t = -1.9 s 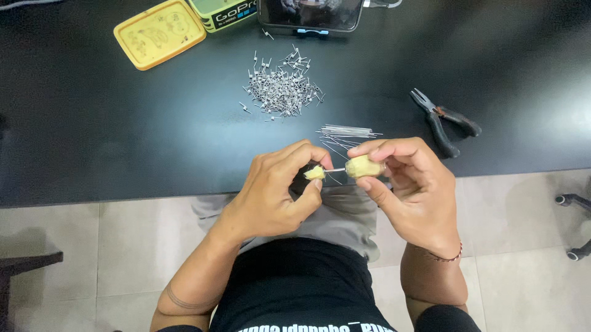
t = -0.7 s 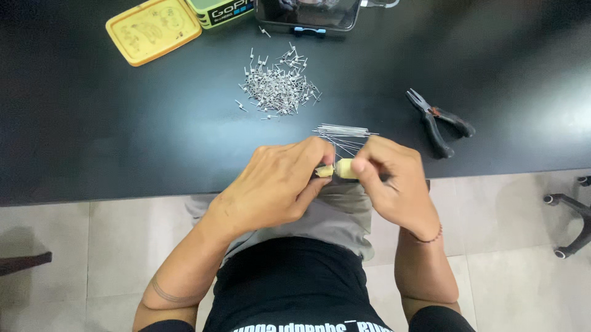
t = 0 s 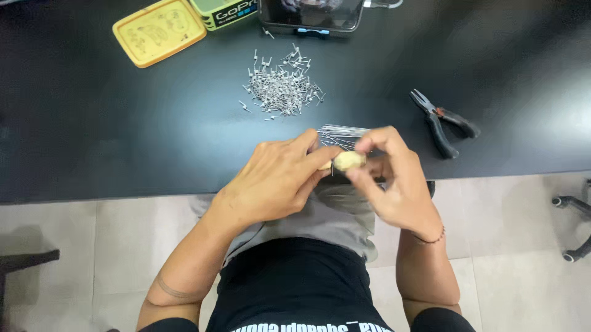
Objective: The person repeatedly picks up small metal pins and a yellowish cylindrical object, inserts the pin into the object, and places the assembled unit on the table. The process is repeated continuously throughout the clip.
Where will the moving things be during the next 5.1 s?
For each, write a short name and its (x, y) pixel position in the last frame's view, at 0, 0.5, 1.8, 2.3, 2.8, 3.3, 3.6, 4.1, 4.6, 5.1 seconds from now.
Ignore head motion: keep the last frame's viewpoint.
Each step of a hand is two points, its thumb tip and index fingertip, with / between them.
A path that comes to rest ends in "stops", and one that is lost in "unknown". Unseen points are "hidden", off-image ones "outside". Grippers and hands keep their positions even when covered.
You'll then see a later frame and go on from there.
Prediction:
black coiling tool with yellow tape and metal rod: (324, 166) (322, 164) (320, 213) (321, 212) (316, 188) (316, 174) (319, 174) (331, 178) (328, 171) (331, 169)
yellowish cylindrical winding cap: (349, 161) (346, 162) hidden (385, 177) (375, 171) (364, 166) (347, 170) (355, 175) (356, 168) (357, 166)
thin metal wire pin: hidden hidden (338, 214) (334, 208) (327, 192) (334, 180) (335, 180) (340, 172) stops
left hand: (320, 170)/(335, 156) (326, 170)/(320, 156) (323, 217)/(324, 208) (323, 216)/(323, 208) (318, 195)/(332, 182) (316, 184)/(326, 170) (324, 183)/(327, 173) (330, 186)/(347, 163) (331, 181)/(328, 151) (339, 178)/(359, 152)
right hand: (350, 169)/(363, 154) (353, 156)/(352, 160) (358, 185)/(346, 197) (359, 180)/(342, 197) (358, 186)/(339, 187) (361, 178)/(372, 158) (357, 174)/(355, 164) (365, 153)/(383, 187) (351, 175)/(357, 164) (356, 164)/(354, 167)

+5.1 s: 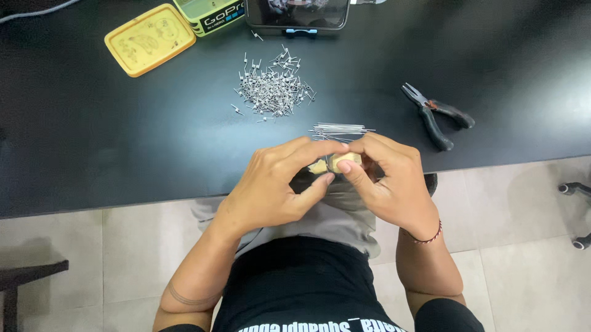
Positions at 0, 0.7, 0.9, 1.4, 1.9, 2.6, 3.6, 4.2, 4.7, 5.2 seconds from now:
black coiling tool with yellow tape and metal rod: (318, 167) (314, 165) (317, 169) (312, 167) (320, 168) (315, 162) (318, 168) (318, 168) (269, 105) (279, 154)
yellowish cylindrical winding cap: (344, 162) (342, 160) (343, 166) (340, 163) (342, 163) (341, 158) (344, 164) (345, 161) (363, 161) (381, 161)
thin metal wire pin: (326, 166) (325, 161) (325, 167) (326, 182) (326, 175) (325, 167) (329, 164) (328, 162) hidden hidden
left hand: (327, 175)/(344, 148) (322, 174)/(341, 143) (321, 179)/(347, 150) (316, 181)/(334, 150) (316, 171)/(337, 155) (317, 166)/(313, 155) (318, 173)/(312, 165) (317, 178)/(315, 161) (299, 134)/(259, 98) (294, 164)/(277, 142)
right hand: (342, 161)/(342, 163) (342, 172)/(348, 152) (341, 168)/(347, 160) (341, 173)/(346, 154) (342, 159)/(341, 143) (344, 166)/(351, 153) (353, 153)/(364, 176) (349, 166)/(345, 150) (354, 152)/(352, 142) (358, 149)/(358, 152)

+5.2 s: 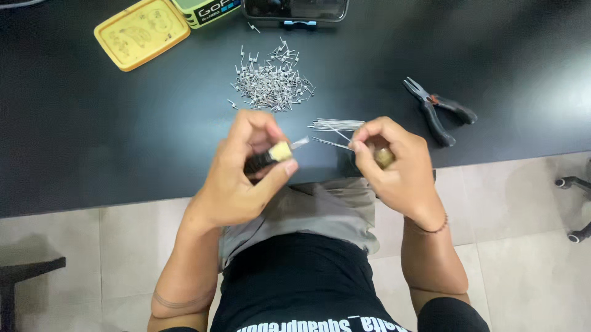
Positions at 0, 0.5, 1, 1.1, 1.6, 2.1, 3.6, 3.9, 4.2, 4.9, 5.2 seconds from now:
black coiling tool with yellow tape and metal rod: (278, 152) (312, 204) (315, 200) (311, 189) (304, 171) (311, 168) (318, 162) (319, 162) (314, 158) (274, 120) (278, 147)
yellowish cylindrical winding cap: (383, 158) hidden hidden hidden (356, 163) (339, 164) (342, 157) (345, 159) (345, 152) (379, 155) hidden
thin metal wire pin: (339, 134) (326, 202) (326, 201) (322, 194) (325, 176) (324, 174) (325, 166) (329, 159) (325, 155) hidden hidden
left hand: (294, 162)/(276, 140) (317, 209)/(312, 199) (317, 205)/(317, 196) (315, 195)/(325, 181) (314, 180)/(314, 166) (318, 176)/(320, 164) (312, 166)/(325, 152) (311, 159)/(313, 157) (315, 171)/(309, 152) (281, 131)/(273, 109) (289, 155)/(277, 137)
right hand: (359, 145)/(360, 148) (349, 173)/(335, 187) (347, 175)/(334, 187) (352, 172)/(334, 182) (358, 173)/(367, 155) (350, 164)/(348, 159) (345, 164)/(357, 148) (358, 137)/(361, 179) (346, 159)/(348, 143) (360, 143)/(359, 146) (356, 147)/(356, 148)

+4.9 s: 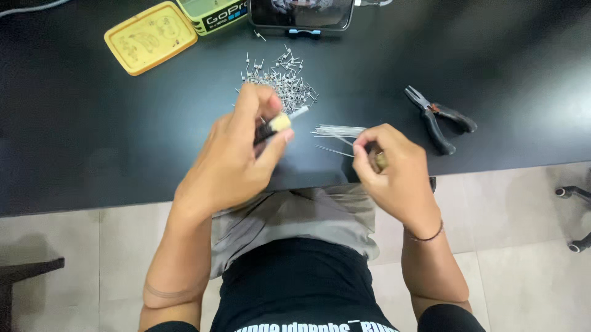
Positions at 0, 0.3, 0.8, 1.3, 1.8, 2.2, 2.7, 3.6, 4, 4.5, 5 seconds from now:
black coiling tool with yellow tape and metal rod: (278, 124) (282, 151) (314, 209) (313, 195) (305, 171) (312, 169) (324, 176) (319, 167) stops
yellowish cylindrical winding cap: (380, 160) hidden hidden hidden (363, 159) (344, 163) (347, 173) (345, 164) stops
thin metal wire pin: (342, 139) (335, 144) (329, 210) (323, 199) (325, 177) (330, 176) (333, 154) (330, 161) (329, 164) (328, 160) (331, 160)
left hand: (285, 135)/(276, 113) (292, 158)/(281, 141) (317, 212)/(316, 204) (316, 201)/(326, 186) (312, 181)/(316, 167) (320, 177)/(323, 166) (324, 186)/(326, 167) (320, 169)/(317, 162) (318, 165)/(317, 154) (321, 173)/(315, 158) (320, 171)/(314, 159)
right hand: (361, 148)/(360, 151) (357, 152)/(358, 153) (351, 180)/(335, 190) (353, 173)/(336, 183) (363, 171)/(367, 159) (350, 173)/(355, 150) (357, 153)/(380, 184) (354, 150)/(361, 172) (347, 161)/(351, 151) (347, 164)/(352, 150) (353, 150)/(357, 172)

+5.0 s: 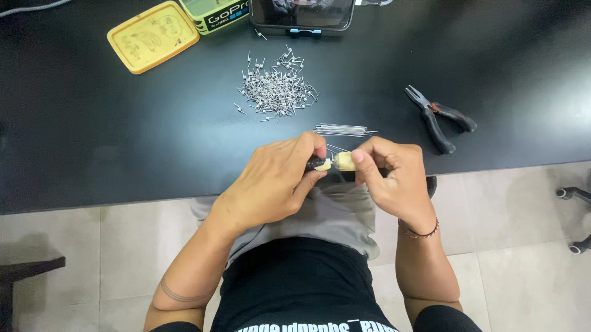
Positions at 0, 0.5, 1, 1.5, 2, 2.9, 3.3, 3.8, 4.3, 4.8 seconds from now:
black coiling tool with yellow tape and metal rod: (321, 164) (321, 165) (322, 166) (323, 164) (269, 112) (316, 205) (319, 204) (306, 167) (313, 167) (317, 168)
yellowish cylindrical winding cap: (347, 161) (347, 159) (348, 161) (348, 159) (389, 167) hidden hidden (364, 174) (358, 159) (343, 165)
thin metal wire pin: hidden hidden hidden hidden hidden (331, 207) (329, 204) (326, 174) (330, 172) (331, 184)
left hand: (321, 171)/(316, 159) (323, 178)/(327, 154) (329, 170)/(345, 147) (326, 168)/(338, 139) (293, 136)/(262, 86) (320, 208)/(322, 197) (321, 206)/(323, 200) (307, 178)/(318, 164) (316, 177)/(328, 165) (322, 178)/(324, 165)
right hand: (354, 150)/(358, 172) (350, 162)/(350, 152) (354, 155)/(353, 159) (355, 155)/(351, 151) (363, 155)/(354, 152) (352, 178)/(340, 188) (353, 177)/(339, 189) (349, 182)/(334, 165) (360, 169)/(363, 147) (345, 172)/(347, 154)

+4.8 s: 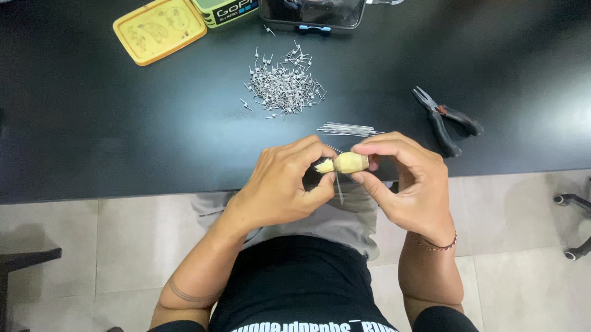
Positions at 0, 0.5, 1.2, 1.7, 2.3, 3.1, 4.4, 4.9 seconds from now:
black coiling tool with yellow tape and metal rod: (324, 166) (331, 167) (329, 165) (329, 162) (325, 161) (342, 174) (325, 175) (329, 173)
yellowish cylindrical winding cap: (351, 163) (355, 164) (354, 163) (353, 159) (354, 157) (367, 156) (354, 170) (352, 166)
thin metal wire pin: (338, 183) (338, 171) (340, 161) (339, 156) (336, 158) (353, 168) (337, 168) (336, 165)
left hand: (329, 176)/(331, 163) (328, 170)/(349, 153) (329, 169)/(329, 159) (323, 160)/(323, 158) (326, 172)/(321, 158) (343, 185)/(325, 175) (326, 173)/(328, 168) (329, 160)/(332, 168)
right hand: (353, 170)/(356, 153) (351, 174)/(364, 153) (366, 149)/(371, 172) (365, 144)/(370, 171) (358, 164)/(359, 148) (379, 154)/(367, 141) (361, 153)/(363, 175) (359, 156)/(360, 166)

